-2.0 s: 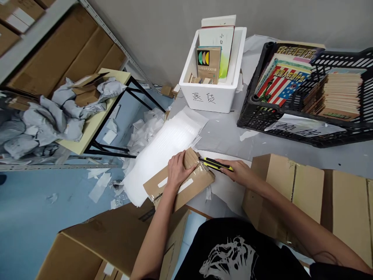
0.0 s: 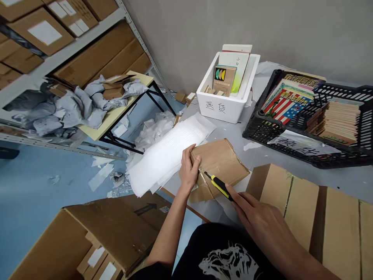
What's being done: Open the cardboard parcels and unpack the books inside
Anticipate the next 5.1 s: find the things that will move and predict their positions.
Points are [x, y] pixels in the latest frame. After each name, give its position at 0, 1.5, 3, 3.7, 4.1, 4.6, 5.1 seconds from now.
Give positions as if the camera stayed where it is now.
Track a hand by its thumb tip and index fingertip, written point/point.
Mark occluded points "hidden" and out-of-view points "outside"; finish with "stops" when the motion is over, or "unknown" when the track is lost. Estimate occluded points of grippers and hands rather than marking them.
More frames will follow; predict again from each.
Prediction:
small taped cardboard box: [217, 170] [210, 172] [210, 174] [221, 166] [219, 165] [218, 165] [211, 165]
yellow and black utility knife: [221, 187] [209, 189] [261, 220] [290, 207] [292, 219] stops
left hand: [199, 158]/[195, 145] [190, 157]/[192, 147] [205, 150]/[207, 140] [222, 152]/[214, 138] [220, 164]/[213, 148] [212, 159]/[214, 153] [195, 155]/[198, 150]
right hand: [238, 204]/[225, 185] [227, 205]/[215, 185] [270, 237]/[265, 209] [285, 214]/[292, 206] [224, 167]/[237, 158] [215, 167]/[237, 158] [225, 173]/[239, 158]

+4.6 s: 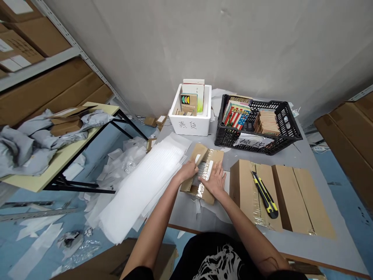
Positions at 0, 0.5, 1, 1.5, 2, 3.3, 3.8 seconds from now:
left hand: [196, 168]/[197, 163] [180, 169]/[182, 165] [181, 171]/[182, 166] [178, 172]/[177, 168] [183, 165]/[190, 154] [188, 165]/[184, 154] [189, 164]/[187, 162]
right hand: [200, 176]/[216, 163] [210, 177]/[217, 162] [208, 176]/[215, 161] [215, 152]/[215, 151] [228, 155]/[232, 146] [216, 167]/[218, 162] [199, 193]/[206, 193]

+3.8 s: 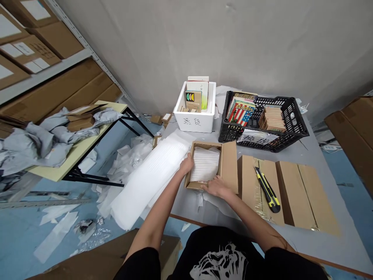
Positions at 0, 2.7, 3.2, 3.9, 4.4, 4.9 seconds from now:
small taped cardboard box: [206, 167] hidden [187, 194] [198, 198] stops
yellow and black utility knife: [268, 190] [268, 190] [268, 190] [268, 190] [268, 190] [264, 182]

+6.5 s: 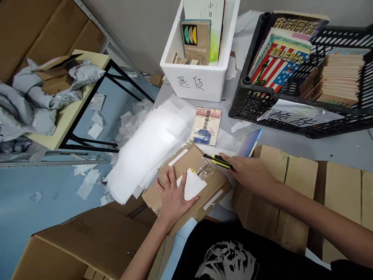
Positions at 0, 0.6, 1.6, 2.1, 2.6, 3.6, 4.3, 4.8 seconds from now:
small taped cardboard box: [186, 187] [186, 188] [185, 189] [183, 195] [185, 205] [183, 196] stops
yellow and black utility knife: [220, 162] [222, 163] [233, 177] [237, 202] [215, 186] [195, 172] stops
right hand: [230, 169]/[221, 155] [232, 169]/[220, 157] [248, 188]/[234, 173] [233, 207]/[233, 199] [206, 194]/[209, 184] [189, 196]/[194, 184] [188, 190]/[192, 181] [187, 196]/[191, 186]

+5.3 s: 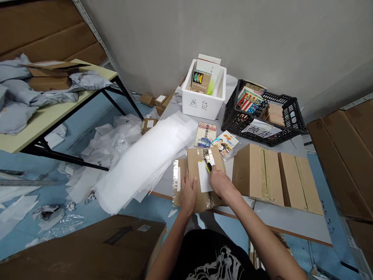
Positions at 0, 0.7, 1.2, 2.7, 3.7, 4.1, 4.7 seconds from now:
small taped cardboard box: [203, 179] [204, 179] [203, 177] [207, 186] [207, 173] [207, 170] [205, 169]
yellow and black utility knife: [209, 166] [207, 158] [208, 172] hidden [232, 164] [232, 161] [233, 169]
left hand: [194, 178]/[188, 170] [194, 178]/[188, 170] [194, 177]/[188, 169] [203, 159]/[198, 153] [204, 170]/[200, 153] [207, 151]/[204, 142] [192, 148]/[193, 149]
right hand: [215, 173]/[213, 172] [212, 165]/[211, 162] [214, 180]/[212, 179] unknown

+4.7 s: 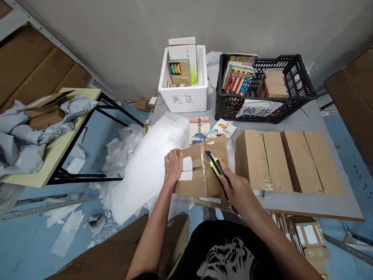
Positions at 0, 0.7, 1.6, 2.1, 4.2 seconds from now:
small taped cardboard box: [198, 171] [200, 173] [200, 173] [208, 174] [214, 181]
yellow and black utility knife: [219, 173] [226, 184] [223, 210] [278, 164] [282, 178]
left hand: [180, 153]/[182, 152] [185, 153]/[186, 152] [182, 153]/[183, 152] [196, 151]/[194, 151] unknown
right hand: [220, 177]/[216, 161] [227, 183]/[221, 169] [232, 221]/[222, 199] [277, 173]/[273, 160] [224, 202]/[219, 203]

